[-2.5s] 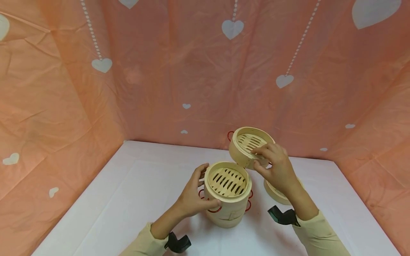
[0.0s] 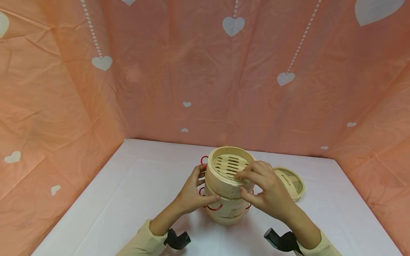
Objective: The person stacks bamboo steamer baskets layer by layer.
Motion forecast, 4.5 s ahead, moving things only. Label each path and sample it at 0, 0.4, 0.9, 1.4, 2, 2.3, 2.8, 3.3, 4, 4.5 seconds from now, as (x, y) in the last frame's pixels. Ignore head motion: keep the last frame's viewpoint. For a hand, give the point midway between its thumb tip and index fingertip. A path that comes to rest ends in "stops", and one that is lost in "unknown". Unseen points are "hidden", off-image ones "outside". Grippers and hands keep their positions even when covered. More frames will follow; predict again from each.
left hand: (212, 181) (212, 181) (211, 179) (207, 172) (210, 172) (212, 172) stops
right hand: (237, 184) (234, 186) (240, 178) (259, 168) (265, 172) (264, 175) (266, 180) (270, 184) (271, 186) (272, 188)

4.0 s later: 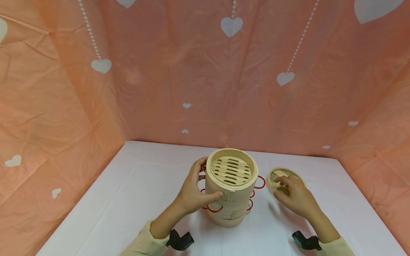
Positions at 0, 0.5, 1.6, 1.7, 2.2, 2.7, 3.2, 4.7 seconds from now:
round woven bamboo steamer lid: (286, 185) (286, 185) (286, 184) (286, 184) (286, 185) (284, 179) (281, 172) (260, 150)
right hand: (272, 187) (274, 189) (272, 193) (273, 193) (276, 193) (279, 183) (279, 177) (263, 162)

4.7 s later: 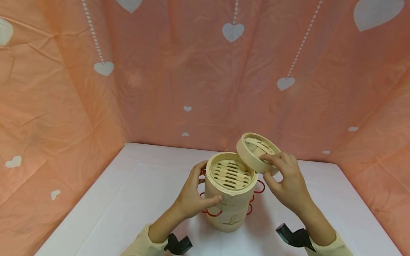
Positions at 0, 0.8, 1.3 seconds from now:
round woven bamboo steamer lid: (259, 154) (240, 158) (233, 163)
right hand: (263, 166) (245, 173) (237, 179)

